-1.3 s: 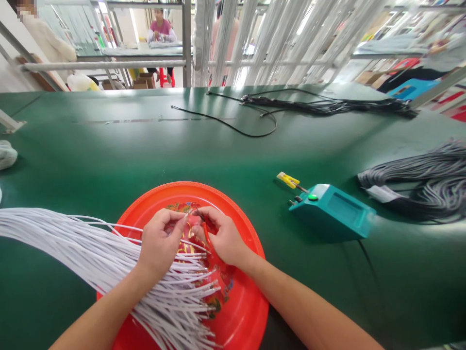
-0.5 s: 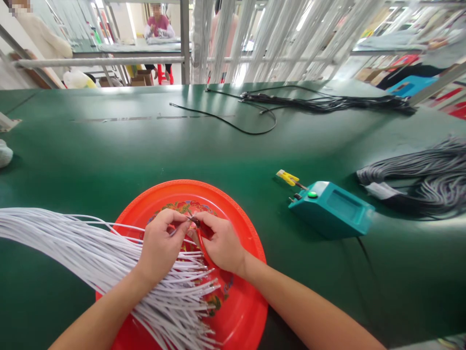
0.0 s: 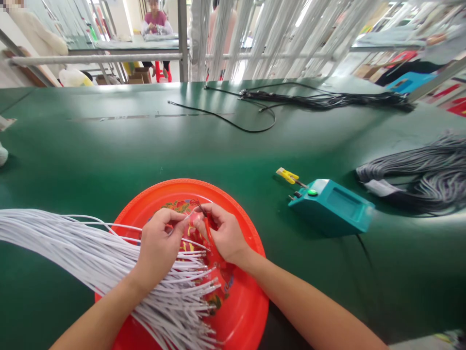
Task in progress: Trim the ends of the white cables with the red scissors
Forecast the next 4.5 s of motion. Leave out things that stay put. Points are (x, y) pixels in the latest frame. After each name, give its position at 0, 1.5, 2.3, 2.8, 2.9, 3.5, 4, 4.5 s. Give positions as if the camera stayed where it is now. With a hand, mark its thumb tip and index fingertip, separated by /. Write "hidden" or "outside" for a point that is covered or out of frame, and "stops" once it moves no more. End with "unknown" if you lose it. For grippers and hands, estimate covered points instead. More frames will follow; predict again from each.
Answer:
red scissors: (207, 226) (200, 235) (210, 225) (216, 227) (215, 227) (215, 226) (206, 240) (209, 228)
white cable: (189, 215) (188, 222) (196, 227) (188, 216) (190, 216) (191, 219) (188, 225) (193, 222)
left hand: (186, 217)/(184, 220) (186, 221)/(186, 224) (187, 224)/(189, 230) (188, 217)/(186, 218) (188, 218)/(188, 220) (193, 221)/(192, 224) (192, 220)/(189, 225) (192, 225)/(193, 231)
right hand: (195, 222)/(194, 212) (190, 230)/(188, 222) (196, 222)/(193, 218) (200, 216)/(201, 204) (198, 219)/(200, 206) (196, 220)/(199, 207) (202, 236)/(190, 230) (199, 221)/(198, 213)

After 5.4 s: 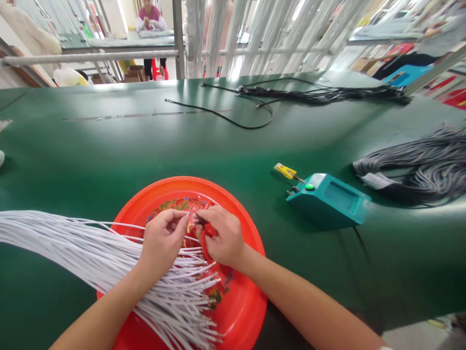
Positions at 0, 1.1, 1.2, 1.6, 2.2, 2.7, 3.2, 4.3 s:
red scissors: (206, 231) (201, 220) (201, 220) (200, 224) (206, 224) (200, 223) stops
right hand: (202, 224)/(194, 217) (202, 220)/(192, 207) (202, 221)/(193, 208) (204, 222)/(195, 212) (200, 223)/(192, 212) (201, 220)/(194, 210) stops

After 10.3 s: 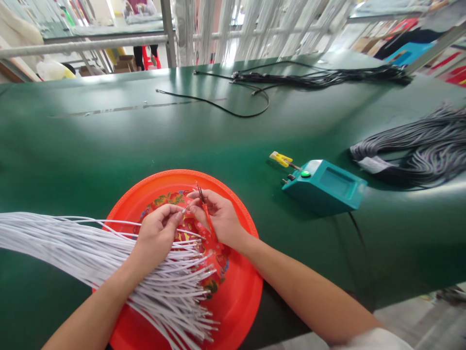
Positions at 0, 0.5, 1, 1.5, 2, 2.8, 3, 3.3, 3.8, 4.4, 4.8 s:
red scissors: (206, 211) (205, 212) (200, 217) (197, 217) (198, 217) (204, 212) (197, 213) (194, 213) (192, 209) (197, 212) (198, 212)
white cable: (183, 210) (185, 212) (181, 208) (179, 206) (173, 202) (183, 211) (180, 210) (177, 206) (175, 206) (183, 208) (185, 209)
left hand: (183, 213)/(184, 216) (186, 214)/(186, 217) (184, 211)/(182, 212) (181, 209)/(179, 210) (177, 204)/(173, 206) (185, 212)/(183, 215) (183, 212)/(179, 213) (183, 211)/(173, 207) (176, 211)/(170, 207) (183, 217)/(177, 212) (186, 216)/(179, 213)
right hand: (190, 210)/(188, 198) (190, 212)/(187, 199) (191, 212)/(185, 203) (188, 219)/(181, 211) (188, 217)/(182, 207) (190, 210)/(186, 200) (190, 211)/(182, 200) (187, 213)/(178, 201) (185, 213)/(177, 200) (186, 213)/(179, 198) (187, 211)/(180, 196)

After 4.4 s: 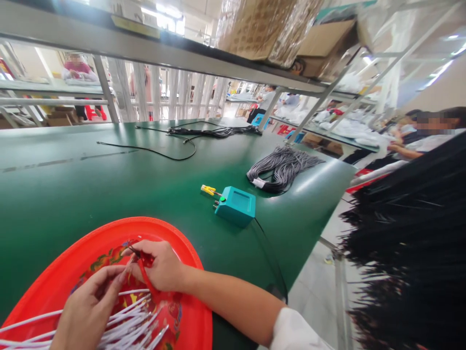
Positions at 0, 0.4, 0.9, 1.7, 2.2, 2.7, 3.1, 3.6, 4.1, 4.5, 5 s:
red scissors: (142, 264) (143, 265) (150, 262) (150, 260) (150, 257) (148, 262) (149, 261) (151, 260) (150, 258) (149, 262) (147, 265)
left hand: (128, 276)/(124, 272) (129, 274)/(125, 272) (124, 270)/(128, 274) (126, 268)/(123, 291) (123, 268)/(118, 292) (127, 269)/(125, 290) (125, 267)/(123, 284) (131, 272)/(130, 277) stops
right hand: (129, 270)/(121, 254) (130, 268)/(122, 252) (136, 262)/(132, 251) (132, 263)/(131, 253) (134, 261)/(131, 251) (134, 266)/(130, 255) (134, 262)/(132, 253) (131, 266)/(132, 252) (133, 264)/(132, 253) (130, 273)/(130, 254) (134, 269)/(131, 258)

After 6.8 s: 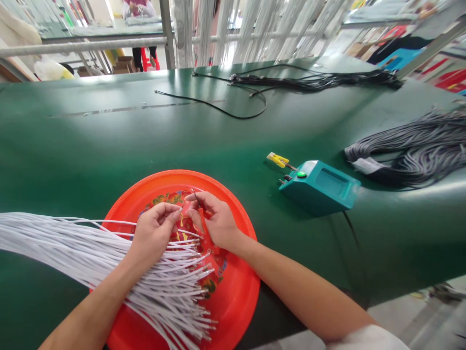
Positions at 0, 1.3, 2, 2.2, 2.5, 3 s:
red scissors: (202, 214) (205, 209) (208, 199) (215, 194) (218, 191) (214, 194)
white cable: (180, 209) (183, 213) (181, 205) (186, 192) (190, 210) hidden
left hand: (184, 211)/(180, 213) (186, 214)/(184, 216) (180, 208)/(179, 205) (183, 195)/(184, 191) (189, 207)/(191, 196) (192, 232)/(190, 227)
right hand: (189, 211)/(187, 200) (188, 211)/(187, 198) (195, 195)/(194, 188) (203, 186)/(201, 181) (207, 183)/(206, 178) (204, 186)/(202, 178)

